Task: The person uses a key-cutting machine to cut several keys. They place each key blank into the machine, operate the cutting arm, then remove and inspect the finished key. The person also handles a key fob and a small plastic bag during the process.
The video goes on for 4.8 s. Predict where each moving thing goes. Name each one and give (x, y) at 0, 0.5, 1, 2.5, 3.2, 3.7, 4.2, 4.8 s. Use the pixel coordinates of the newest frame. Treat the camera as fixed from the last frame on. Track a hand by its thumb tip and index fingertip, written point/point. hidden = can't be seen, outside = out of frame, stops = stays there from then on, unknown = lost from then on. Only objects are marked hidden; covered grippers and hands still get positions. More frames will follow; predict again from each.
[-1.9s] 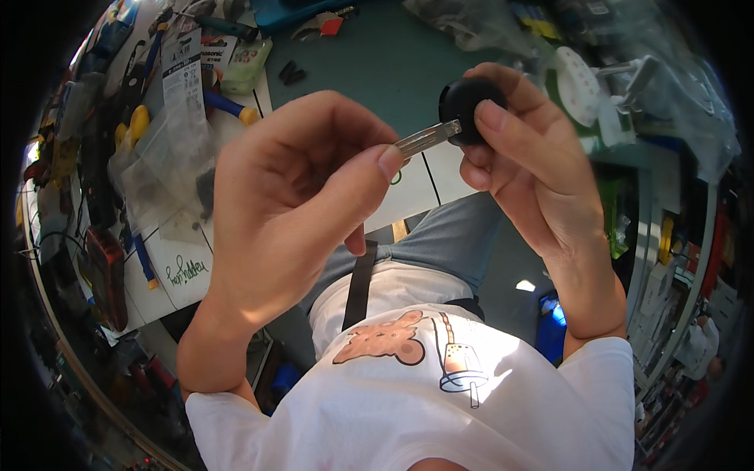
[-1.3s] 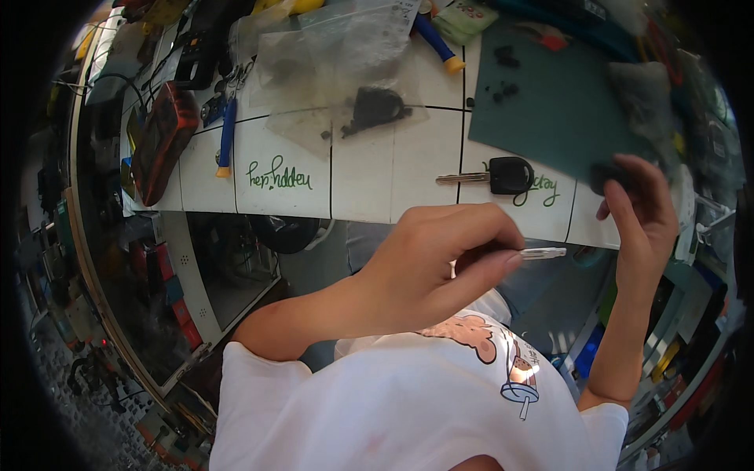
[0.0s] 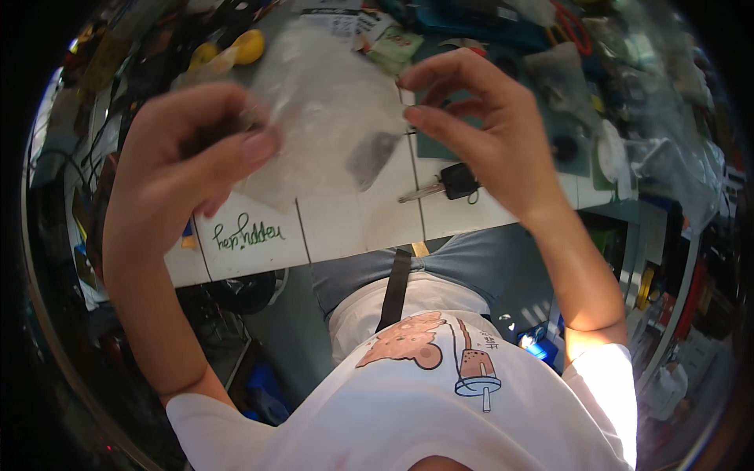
metal key blade: hidden (330, 239) (334, 146) hidden (281, 198) (528, 156) (543, 199) (548, 211)
squarish black key head shell: (372, 159) (331, 146) hidden (526, 82) (452, 83) (552, 162) (547, 198) (543, 208)
clear plastic zip bag: (330, 124) (327, 153) (373, 105) (422, 81) (353, 117) stops
left hand: (271, 140)/(257, 143) (364, 242)/(349, 233) (370, 128)/(331, 168) (344, 101)/(355, 115) (328, 176)/(334, 166) (562, 159)/(553, 162) (548, 201)/(529, 215) (556, 212)/(526, 232)
right hand: (413, 109)/(421, 85) (367, 223)/(368, 221) (429, 127)/(405, 113) (580, 92)/(540, 79) (491, 85)/(465, 82) (602, 175)/(570, 169) (590, 190)/(569, 182) (569, 207)/(545, 182)

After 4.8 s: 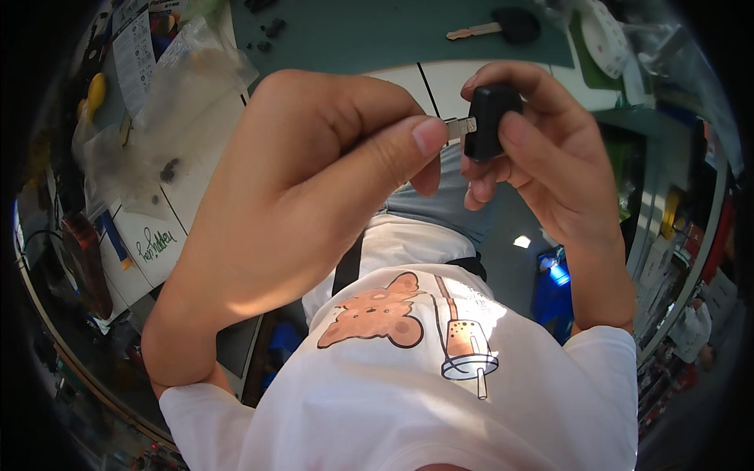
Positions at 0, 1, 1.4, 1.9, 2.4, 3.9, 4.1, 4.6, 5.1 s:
metal key blade: (455, 128) (476, 145) (453, 183) (429, 221) (413, 254) (425, 190) (425, 190) (428, 194) (419, 188)
squarish black key head shell: (492, 120) (519, 137) (511, 150) (482, 220) (444, 259) (430, 235) (431, 237) (434, 239) (429, 226)
left hand: (460, 130)/(426, 173) (476, 151)/(432, 183) (478, 152)/(425, 191) (408, 211)/(402, 238) (398, 248)/(385, 258) (413, 175)/(430, 172) (416, 176)/(431, 175) (416, 179)/(435, 181) (409, 174)/(428, 171)
right hand: (513, 115)/(466, 78) (536, 139)/(510, 89) (519, 141)/(496, 102) (467, 231)/(451, 216) (423, 267)/(428, 248) (450, 205)/(427, 212) (451, 204)/(430, 215) (446, 207)/(438, 214) (443, 197)/(432, 211)

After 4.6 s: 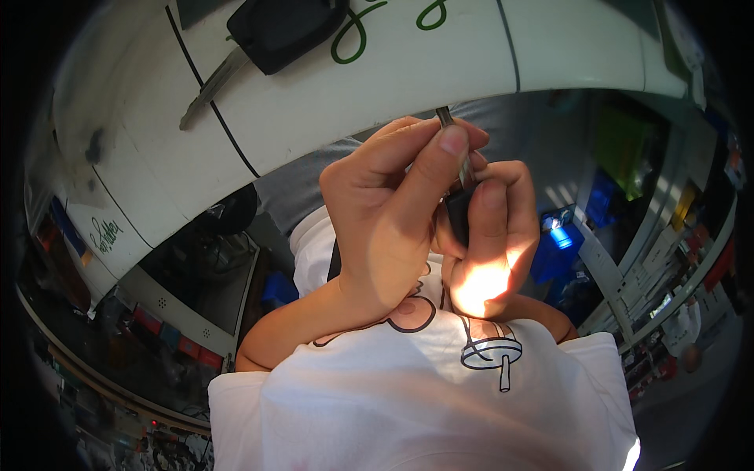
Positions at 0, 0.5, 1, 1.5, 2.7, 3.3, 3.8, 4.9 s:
metal key blade: (459, 153) (439, 139) outside outside stops
squarish black key head shell: (461, 215) (458, 198) outside hidden hidden hidden hidden hidden
worn car key with black head: (271, 35) (271, 35) (329, 26) outside outside stops
left hand: (448, 132)/(472, 136) (437, 122)/(462, 119) (334, 64)/outside (458, 32)/outside unknown
right hand: (489, 178)/(472, 183) (483, 160)/(462, 176) unknown

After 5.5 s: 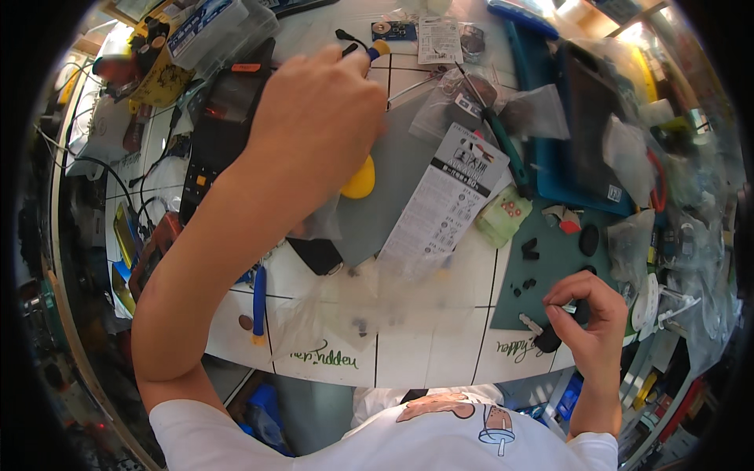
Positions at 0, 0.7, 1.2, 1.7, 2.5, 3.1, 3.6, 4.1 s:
green and black screwdriver: (504, 144) (504, 144) (504, 144) (504, 144) (538, 266) (560, 258) (554, 259) (638, 370)
left hand: (361, 120)/(357, 98) (279, 242)/(264, 215) (276, 147)/(264, 136) (453, 74)/(470, 64) (481, 331)/(481, 335) (515, 290)/(516, 292) (520, 297)/(520, 295) (555, 348)/(579, 321)
right hand: (551, 311)/(557, 302) (559, 316)/(565, 310) (551, 304)/(559, 298) (556, 292)/(563, 287) (591, 324)/(601, 310) (573, 310)/(583, 302) (575, 318)/(589, 304) (639, 369)/(625, 352)

